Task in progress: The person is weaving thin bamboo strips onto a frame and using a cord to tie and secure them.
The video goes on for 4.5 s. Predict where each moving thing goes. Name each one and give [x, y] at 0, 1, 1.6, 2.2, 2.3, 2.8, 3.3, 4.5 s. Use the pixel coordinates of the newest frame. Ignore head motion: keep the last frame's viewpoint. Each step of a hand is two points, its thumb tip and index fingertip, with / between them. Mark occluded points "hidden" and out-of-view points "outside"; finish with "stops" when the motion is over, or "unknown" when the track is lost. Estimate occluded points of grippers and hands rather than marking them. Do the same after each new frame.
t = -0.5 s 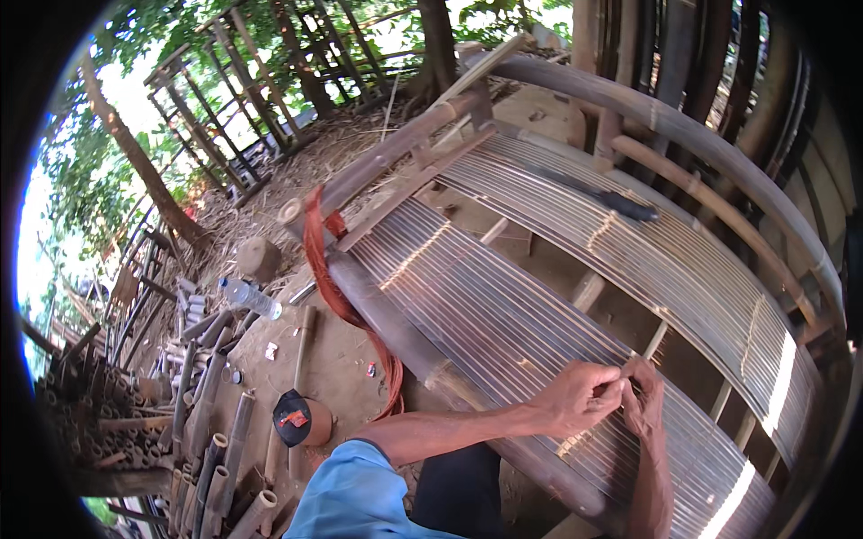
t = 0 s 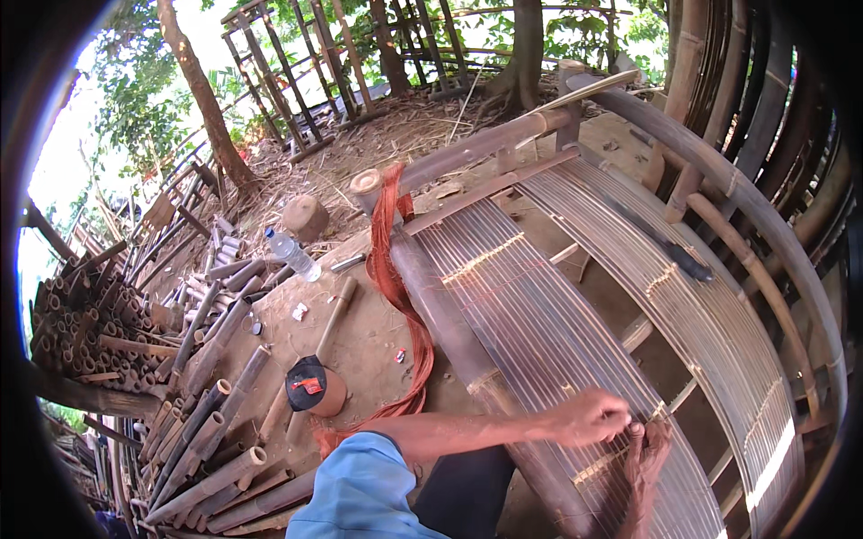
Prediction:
thin red cord: [456, 280] [475, 261] [515, 278] [518, 291] [515, 286] [510, 280] [510, 279] hidden
left hand: [624, 422]/[605, 430] [422, 252]/[415, 265] [514, 210]/[525, 204] [550, 246]/[555, 243] [550, 238]/[563, 230] [494, 212]/[498, 202] [461, 274]/[454, 267] [499, 339]/[492, 307]
right hand: [636, 421]/[645, 441] [531, 390]/[543, 375] [603, 262]/[599, 268] [584, 275]/[584, 278] [585, 266]/[586, 269] [587, 286]/[596, 301] [586, 298]/[595, 319] [536, 535]/[558, 491]

